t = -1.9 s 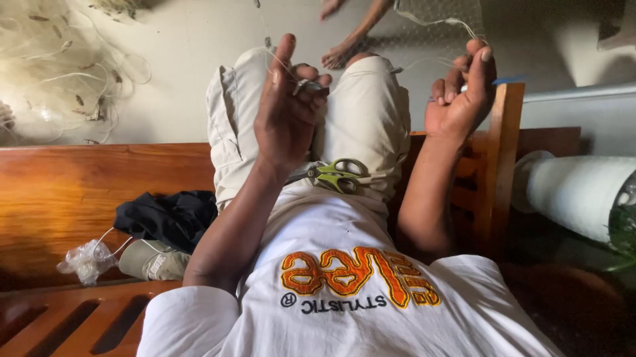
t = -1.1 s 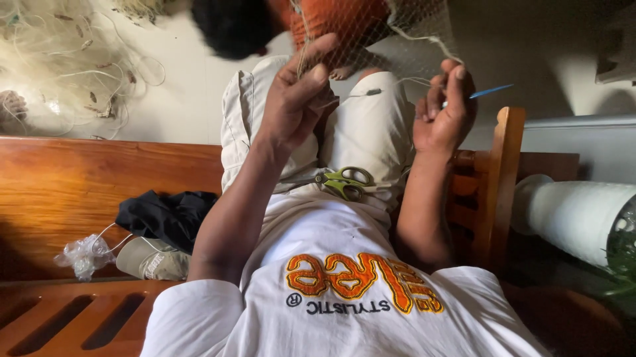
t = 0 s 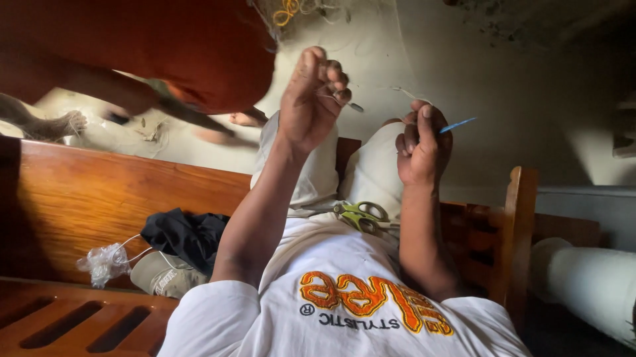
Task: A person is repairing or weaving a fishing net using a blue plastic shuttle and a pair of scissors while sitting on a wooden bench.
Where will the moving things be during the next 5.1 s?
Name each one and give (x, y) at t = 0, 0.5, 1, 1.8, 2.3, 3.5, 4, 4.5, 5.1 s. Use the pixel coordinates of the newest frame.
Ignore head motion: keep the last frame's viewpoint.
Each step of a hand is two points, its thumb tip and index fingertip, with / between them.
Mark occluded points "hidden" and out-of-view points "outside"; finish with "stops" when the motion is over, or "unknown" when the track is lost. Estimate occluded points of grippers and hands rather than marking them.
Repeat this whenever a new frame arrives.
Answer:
green-handled scissors: (358, 215) (358, 215) (358, 215) (358, 215) (358, 215) (354, 216) (375, 187) (406, 140) (384, 135)
blue plastic netting shuttle: (440, 131) (445, 139) (415, 141) (409, 141) (419, 139) hidden hidden (425, 160) (402, 160)
fishing net with weighted line: (358, 55) (358, 45) (352, 45) (355, 30) (357, 36) (301, 48) (309, 38) (313, 38) (320, 46)
left hand: (311, 57)/(320, 63) (354, 80)/(363, 74) (336, 85)/(353, 80) (335, 66)/(351, 64) (322, 74)/(338, 74) (289, 91)/(302, 91) (305, 85)/(309, 88) (333, 92)/(316, 96) (340, 107)/(325, 107)
right hand: (426, 108)/(413, 108) (430, 119)/(421, 115) (398, 125)/(387, 126) (390, 127)/(379, 129) (397, 123)/(386, 132) (367, 218)/(365, 208) (393, 201)/(378, 178) (394, 157)/(416, 122) (373, 146)/(398, 115)

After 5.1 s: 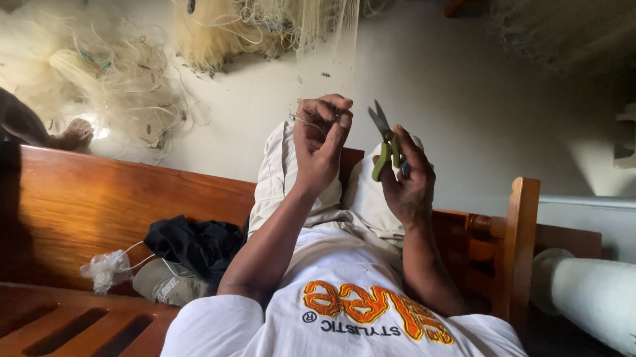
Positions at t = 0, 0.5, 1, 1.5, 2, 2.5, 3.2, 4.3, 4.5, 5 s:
green-handled scissors: (387, 145) (387, 142) (390, 137) (394, 137) (359, 224) (363, 207) stops
blue plastic netting shuttle: (404, 169) (403, 167) (406, 161) (410, 159) (415, 153) (420, 147) (382, 112) (507, 77) (509, 89) (512, 90)
fishing net with weighted line: (326, 60) (332, 69) (343, 66) (349, 58) (331, 49) (339, 56) (337, 49) (334, 36) (332, 34) (318, 43)
left hand: (344, 117)/(330, 118) (344, 117)/(327, 118) (357, 110)/(337, 114) (358, 110)/(342, 111) (330, 98)/(314, 101) (370, 122)/(353, 121) (377, 138)/(355, 129) (345, 97)/(331, 99) (337, 91)/(323, 93) (325, 87)/(306, 93)
right hand: (376, 155)/(400, 125) (381, 150)/(398, 125) (385, 145)/(400, 120) (391, 146)/(401, 120) (370, 235)/(365, 218) (418, 155)/(411, 153) (385, 109)/(381, 97) (527, 77)/(504, 62) (526, 91)/(506, 76) (539, 88)/(517, 75)

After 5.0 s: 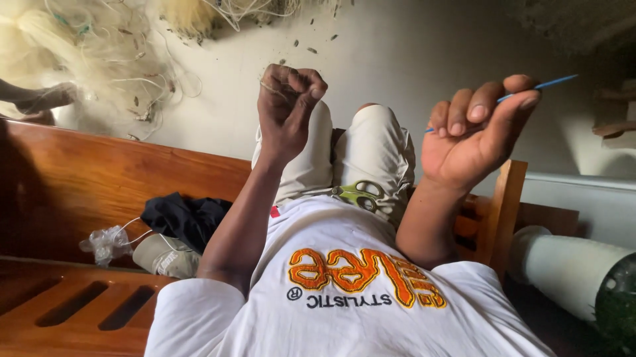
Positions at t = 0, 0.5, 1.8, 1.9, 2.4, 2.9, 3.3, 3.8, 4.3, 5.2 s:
blue plastic netting shuttle: (502, 100) (526, 103) (495, 93) (490, 95) (485, 66) (529, 76) (449, 75) (533, 74) (527, 62) (389, 93)
fishing net with weighted line: (310, 42) (301, 42) (299, 43) (307, 45) (321, 52) (312, 50) (345, 60) (317, 54) (312, 52) (310, 56)
left hand: (317, 87)/(298, 94) (307, 97)/(289, 102) (311, 104)/(298, 102) (312, 91)/(295, 102) (358, 128)/(334, 107) (340, 104)/(315, 107) (379, 120)/(363, 123) (340, 112)/(319, 114) (330, 103)/(308, 105) (299, 92)/(301, 92)
right hand: (528, 102)/(508, 85) (551, 106)/(536, 84) (507, 94)/(483, 92) (490, 101)/(476, 102) (482, 75)/(466, 72) (550, 73)/(523, 67) (453, 84)/(430, 80) (551, 71)/(529, 66) (525, 69)/(501, 64) (357, 91)/(359, 93)

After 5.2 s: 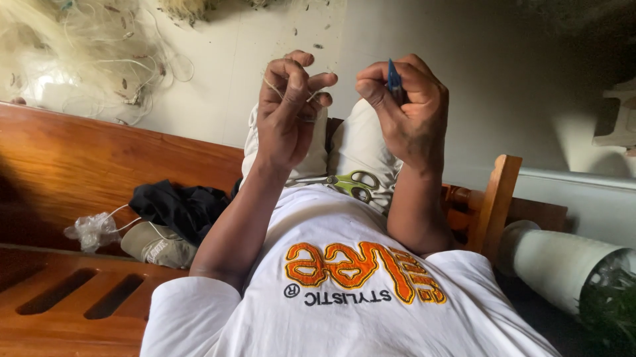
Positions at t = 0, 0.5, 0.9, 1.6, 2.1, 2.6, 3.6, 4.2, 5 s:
blue plastic netting shuttle: (395, 81) (362, 90) (369, 95) (359, 92) (356, 97) (354, 99) (348, 91) (329, 97) (340, 111)
fishing net with weighted line: (312, 38) (282, 48) (295, 53) (297, 62) (302, 66) (302, 68) (285, 62) (302, 56) (296, 59)
left hand: (299, 77)/(301, 78) (292, 102)/(294, 103) (288, 95)/(297, 94) (312, 102)/(290, 109) (315, 108)/(292, 116) (314, 108)/(289, 120) (304, 104)/(274, 112) (334, 106)/(310, 104) (309, 97)/(287, 107)
right hand: (361, 78)/(362, 80) (329, 90)/(333, 93) (338, 96)/(338, 101) (332, 93)/(333, 95) (330, 100)/(333, 98) (329, 105)/(332, 102) (333, 83)/(336, 83) (315, 103)/(314, 90) (348, 117)/(339, 110)

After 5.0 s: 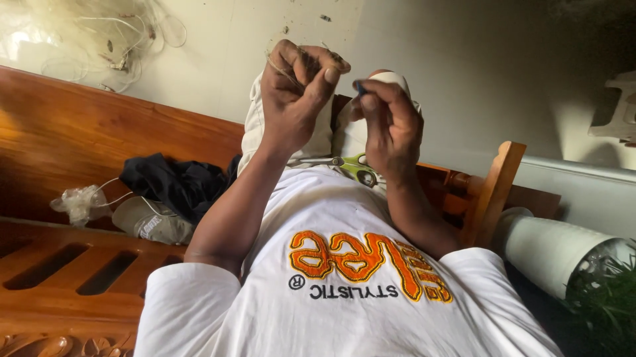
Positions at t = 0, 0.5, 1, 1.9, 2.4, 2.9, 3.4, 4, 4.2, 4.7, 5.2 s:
blue plastic netting shuttle: (360, 89) (394, 65) (400, 98) (344, 124) (346, 74) (337, 71) (351, 130) (372, 148) (400, 162) (427, 137) (367, 71)
fishing net with weighted line: (318, 26) (326, 29) (310, 31) (288, 32) (288, 37) (306, 26) (329, 21) (306, 35) (307, 37) (305, 33) (310, 28)
left hand: (330, 71)/(303, 82) (339, 72)/(312, 81) (328, 66)/(301, 79) (311, 83)/(285, 84) (327, 110)/(275, 96) (308, 70)/(293, 74) (327, 86)/(324, 85) (325, 86)/(299, 91) (330, 91)/(296, 92) (328, 80)/(291, 91) (301, 74)/(291, 81)
right hand: (369, 97)/(358, 88) (388, 70)/(370, 56) (383, 105)/(374, 94) (356, 126)/(331, 147) (347, 73)/(348, 66) (349, 72)/(341, 58) (341, 135)/(387, 118) (345, 149)/(338, 149) (376, 167)/(358, 160) (402, 132)/(393, 135) (378, 79)/(356, 59)

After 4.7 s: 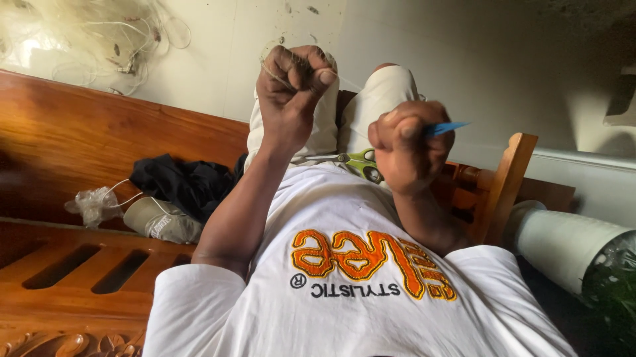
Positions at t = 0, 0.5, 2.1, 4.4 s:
blue plastic netting shuttle: (433, 130) (370, 64) hidden (455, 119)
fishing net with weighted line: (306, 28) (311, 22) (303, 13) (285, 30)
left hand: (331, 74)/(294, 87) (304, 69)/(293, 77) (326, 62)/(286, 72) (283, 74)/(271, 89)
right hand: (407, 125)/(398, 129) (381, 72)/(359, 53) (394, 224)/(380, 219) (431, 118)/(431, 109)

